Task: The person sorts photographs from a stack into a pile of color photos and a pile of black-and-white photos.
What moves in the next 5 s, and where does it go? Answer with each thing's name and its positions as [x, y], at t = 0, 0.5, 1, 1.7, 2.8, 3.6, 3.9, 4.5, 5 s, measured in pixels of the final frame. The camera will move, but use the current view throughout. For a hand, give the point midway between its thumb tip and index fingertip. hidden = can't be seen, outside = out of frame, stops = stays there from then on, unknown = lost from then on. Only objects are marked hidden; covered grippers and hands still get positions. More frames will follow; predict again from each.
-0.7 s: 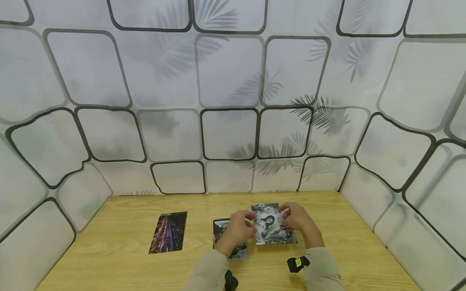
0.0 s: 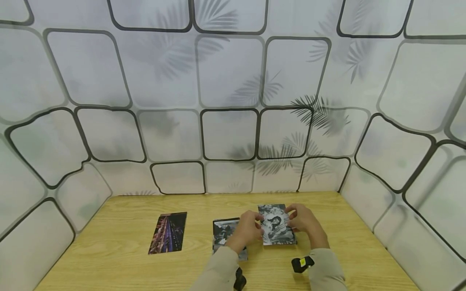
left hand: [264, 225] [265, 225] [265, 225] [267, 225] [258, 222] [227, 223] [221, 224] stops
right hand: [286, 217] [288, 218] [288, 219] [288, 221] [284, 216] [254, 220] [251, 222] [248, 227] [248, 229]

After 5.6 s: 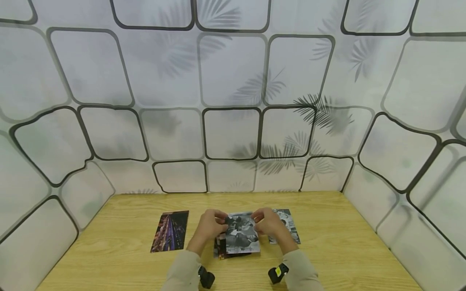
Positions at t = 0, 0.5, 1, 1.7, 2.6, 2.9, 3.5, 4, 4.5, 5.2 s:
black-and-white photo of a group scene: [241, 233] [248, 229] [257, 225] [266, 224] [277, 223] [280, 223] stops
left hand: [228, 222] [236, 221] [244, 220] [255, 221] [265, 222] [268, 222] stops
right hand: [252, 223] [259, 219] [267, 217] [276, 216] [286, 216] [288, 216] [290, 217] stops

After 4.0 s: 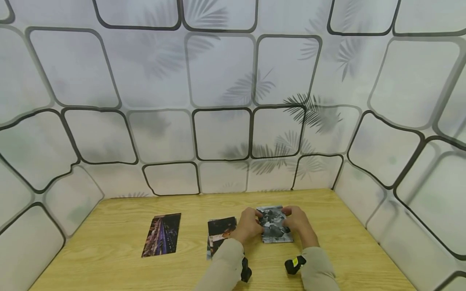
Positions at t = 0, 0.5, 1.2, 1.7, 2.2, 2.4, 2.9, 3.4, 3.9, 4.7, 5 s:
left hand: [264, 222] [264, 223] [263, 224] [260, 221] [245, 217] [239, 218] [225, 221] [218, 225] [215, 228] stops
right hand: [282, 217] [282, 218] [282, 219] [280, 214] [267, 213] [261, 214] [248, 219] [241, 225] [238, 228] stops

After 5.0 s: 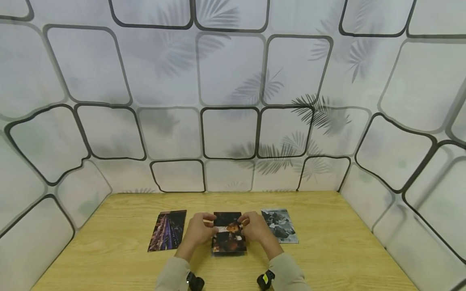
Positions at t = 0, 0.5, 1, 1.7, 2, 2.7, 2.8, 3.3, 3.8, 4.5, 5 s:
dark color photo with orange and white figure: [229, 232] [224, 232] [215, 233] [203, 233] [199, 232] [186, 230] [183, 230] [175, 227] [171, 227] [169, 229] [168, 230]
left hand: [218, 224] [213, 226] [204, 228] [192, 228] [189, 228] [175, 227] [173, 226] [165, 225] [160, 226] [157, 230] [158, 231]
right hand: [241, 227] [236, 226] [228, 227] [216, 227] [213, 227] [198, 225] [196, 225] [188, 223] [183, 224] [181, 226] [181, 227]

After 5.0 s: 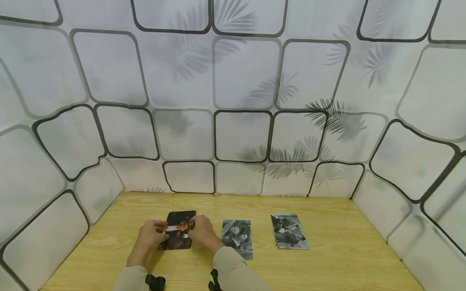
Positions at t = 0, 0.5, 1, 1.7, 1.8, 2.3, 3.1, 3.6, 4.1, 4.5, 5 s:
gray black-and-white photo of people: [237, 239] [237, 239] [237, 239] [237, 239] [237, 239] [237, 238] [235, 238] [235, 238] [239, 231] [251, 227] [269, 224]
left hand: [168, 230] [176, 224] [195, 225] [213, 229] [215, 229] [223, 231] [225, 230] [225, 230] [228, 225] [240, 223] [256, 221]
right hand: [191, 227] [196, 222] [212, 218] [241, 221] [243, 222] [247, 224] [245, 225] [245, 225] [250, 220] [263, 216] [279, 214]

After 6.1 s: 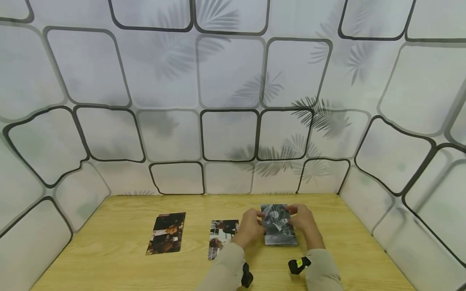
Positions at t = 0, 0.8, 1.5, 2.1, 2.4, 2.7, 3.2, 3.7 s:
left hand: [265, 222] [265, 225] [267, 224] [255, 218] [240, 217] [226, 219] [213, 228] [208, 228]

